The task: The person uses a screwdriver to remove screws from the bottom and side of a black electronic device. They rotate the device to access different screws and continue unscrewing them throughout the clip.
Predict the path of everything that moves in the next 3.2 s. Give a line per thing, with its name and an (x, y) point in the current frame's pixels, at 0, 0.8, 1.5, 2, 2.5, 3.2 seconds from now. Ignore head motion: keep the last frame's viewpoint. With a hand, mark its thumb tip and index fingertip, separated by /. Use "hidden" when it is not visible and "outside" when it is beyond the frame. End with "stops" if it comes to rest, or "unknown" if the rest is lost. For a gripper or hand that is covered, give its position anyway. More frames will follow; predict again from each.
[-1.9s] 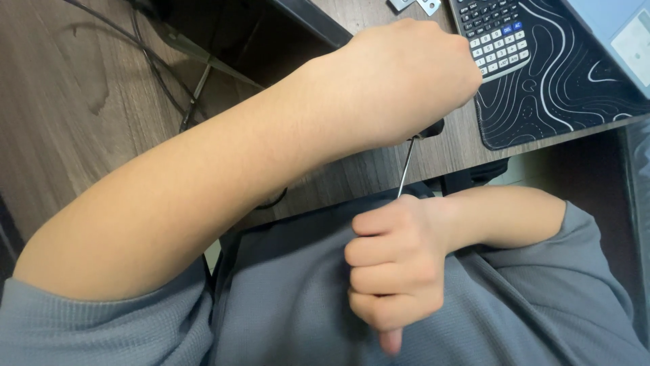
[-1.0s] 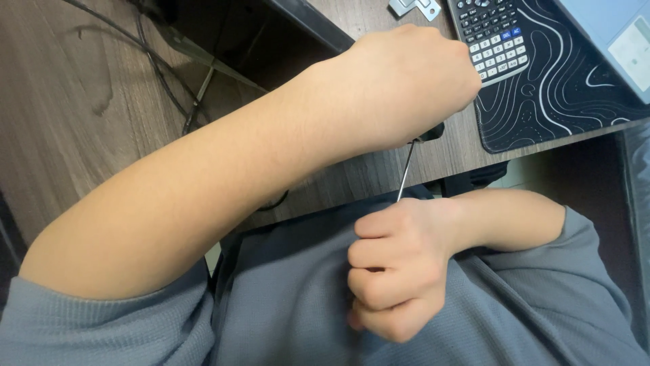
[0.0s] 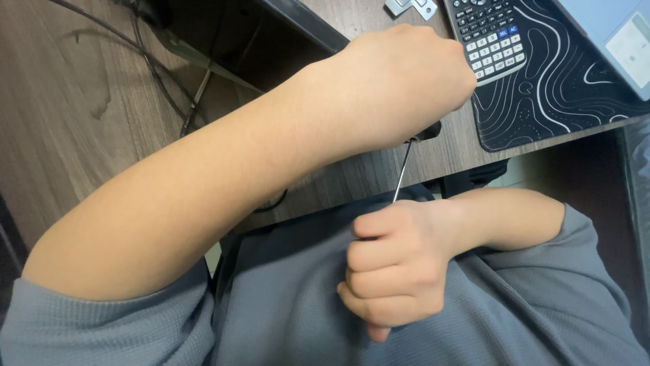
yellow-handled screwdriver: (395, 197) (556, 25) (480, 38) (473, 42) (448, 62) (461, 51)
white sewing machine with black base: (252, 39) (254, 33) outside outside outside outside
left hand: (405, 93)/(418, 102) (408, 131)/(439, 101) (437, 101)/(423, 123) (457, 95)/(429, 120) (442, 87)/(420, 124) (427, 100)/(416, 124)
right hand: (376, 344)/(342, 289) outside/(588, 18) outside/(489, 18) outside/(488, 3) (459, 18)/(449, 51) outside/(454, 43)

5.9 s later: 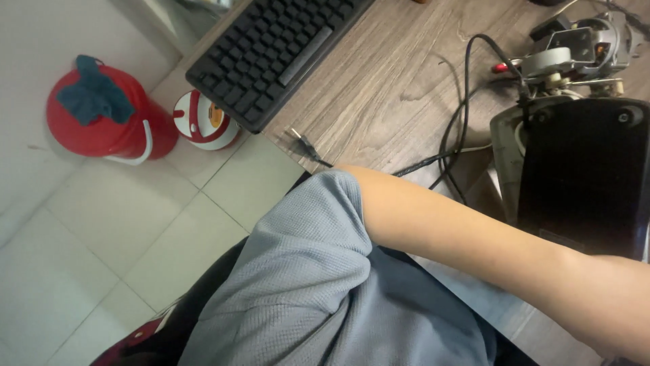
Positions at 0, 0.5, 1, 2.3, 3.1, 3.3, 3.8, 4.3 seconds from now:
yellow-handled screwdriver: hidden hidden hidden outside outside outside (616, 338) (595, 326)
white sewing machine with black base: (579, 163) (564, 170) (564, 168) (618, 167) (611, 170) (619, 171) (542, 183) (561, 186)
left hand: (612, 339)/(624, 338) (637, 327)/(627, 343) (621, 322)/(611, 338) (627, 311)/(614, 319) (590, 289)/(608, 302) (604, 290)/(623, 302) (568, 116)/(595, 79) (512, 121)/(533, 93)

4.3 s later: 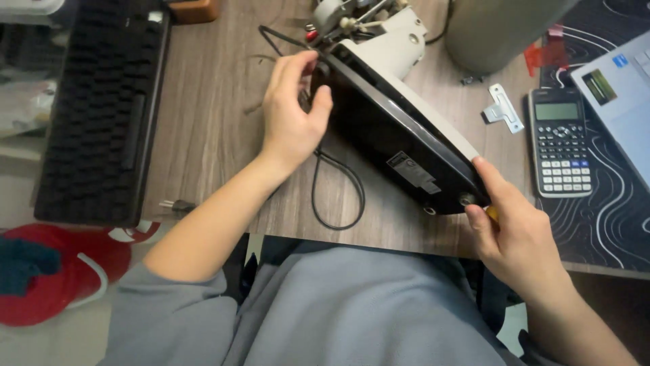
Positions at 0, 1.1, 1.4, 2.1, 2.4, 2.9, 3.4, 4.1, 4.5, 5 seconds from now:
yellow-handled screwdriver: (492, 212) (481, 213) (487, 213) (486, 213) (503, 207) (563, 179) (530, 194) (520, 209) (506, 203) (491, 203)
white sewing machine with black base: (394, 117) (398, 116) (399, 119) (406, 121) (414, 124) (411, 110) (406, 89) (418, 97) (417, 104) (414, 112)
tangled white earphones: hidden hidden hidden hidden hidden hidden hidden (481, 208) (460, 212) (447, 219)
left hand: (323, 89)/(319, 57) (338, 90)/(327, 46) (355, 82)/(336, 45) (443, 168)/(411, 109) (440, 166)/(409, 106) (428, 123)/(393, 62) (418, 76)/(382, 32) (427, 91)/(395, 45) (427, 105)/(396, 55) (422, 114)/(393, 60)
right hand: (472, 209)/(483, 161) (458, 208)/(479, 152) (462, 204)/(484, 152) (455, 200)/(474, 162) (459, 217)/(472, 159) (521, 179)/(504, 141) (486, 197)/(472, 182) (479, 204)/(481, 216) (465, 213)/(469, 221) (452, 214)/(444, 218)

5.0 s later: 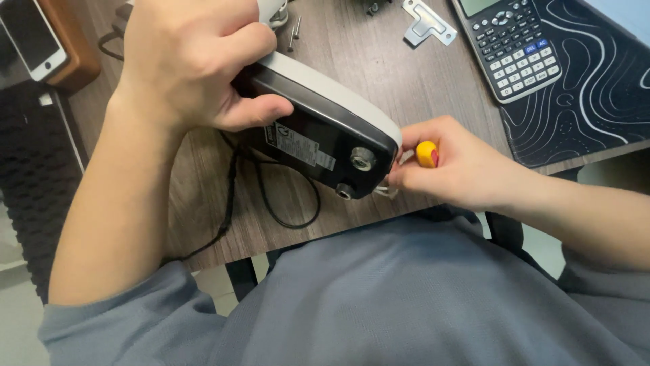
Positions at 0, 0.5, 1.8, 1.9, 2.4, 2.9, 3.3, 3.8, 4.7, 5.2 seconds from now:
yellow-handled screwdriver: (427, 154) (423, 180) (422, 204) (426, 215) (447, 213) (453, 191) (461, 201) (461, 189) (428, 154) (424, 148)
white sewing machine with black base: (289, 102) (289, 105) (258, 99) (258, 98) (258, 100) (251, 99) (250, 96) (251, 99) (267, 85) (275, 94)
left hand: (291, 104)/(241, 55) (294, 107)/(244, 59) (385, 194)/(390, 184) (385, 198)/(390, 185) (374, 195)/(383, 186) (378, 191)/(384, 174) (376, 179)/(384, 177) (379, 182)/(379, 167) (340, 198)/(337, 149) (197, 82)/(226, 57)
right hand: (391, 180)/(384, 188) (387, 186)/(393, 194) (395, 194)/(404, 195) (398, 194)/(404, 190) (412, 190)/(420, 185) (414, 176)/(419, 177) (420, 183)/(428, 185) (415, 179)/(427, 183) (384, 165)/(374, 112) (372, 160)/(366, 103)

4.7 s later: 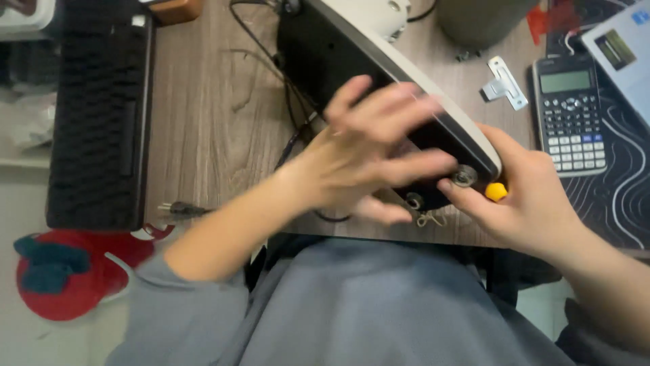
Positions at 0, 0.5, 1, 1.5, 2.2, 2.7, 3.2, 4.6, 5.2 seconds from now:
yellow-handled screwdriver: (496, 191) (499, 182) (511, 192) (490, 191) (526, 127) (481, 56) (469, 78) (471, 94) (481, 79)
white sewing machine with black base: (371, 81) (377, 92) (375, 89) (387, 65) (442, 42) outside (410, 22) outside outside
left hand: (418, 198)/(435, 154) (316, 56)/(338, 45) (324, 63)/(304, 32) (324, 81)/outside (407, 137)/(368, 33) (395, 72)/outside (346, 81)/(340, 8) outside outside
right hand: (449, 187)/(455, 139) (445, 178)/(454, 128) (460, 194)/(459, 138) (442, 206)/(452, 156) (437, 124)/(517, 16) (411, 60)/outside (403, 75)/(457, 8) (422, 27)/(449, 4) (429, 14)/outside

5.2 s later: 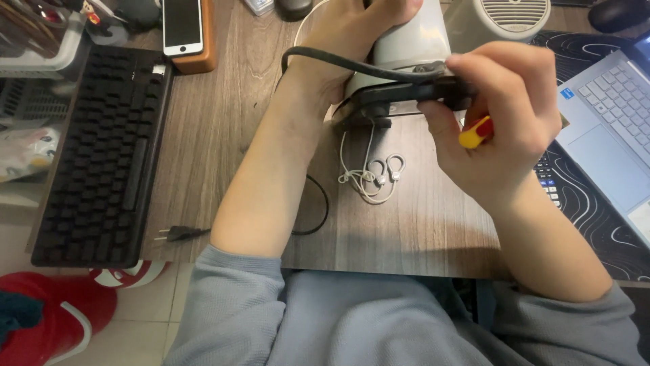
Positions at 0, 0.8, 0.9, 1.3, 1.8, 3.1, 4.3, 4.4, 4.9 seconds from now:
yellow-handled screwdriver: (475, 133) (470, 105) (470, 102) (465, 92) (466, 110) (485, 100) (594, 117) (591, 151) (480, 85)
white sewing machine with black base: (406, 71) (402, 70) (402, 70) (402, 64) (407, 71) (407, 65) (426, 47) (423, 39) (420, 27)
left hand: outside/(393, 12) outside/(381, 10) outside/(381, 8) outside/(383, 12) outside/(400, 2) (380, 109)/(382, 60) (424, 85)/(415, 37) (421, 67)/(412, 21) (421, 49)/(409, 2)
right hand: (435, 87)/(455, 64) (404, 100)/(420, 62) (400, 93)/(420, 62) (399, 88)/(413, 44) (403, 107)/(411, 56) (406, 105)/(423, 46) (570, 131)/(556, 63) (594, 185)/(589, 96) (421, 85)/(484, 0)

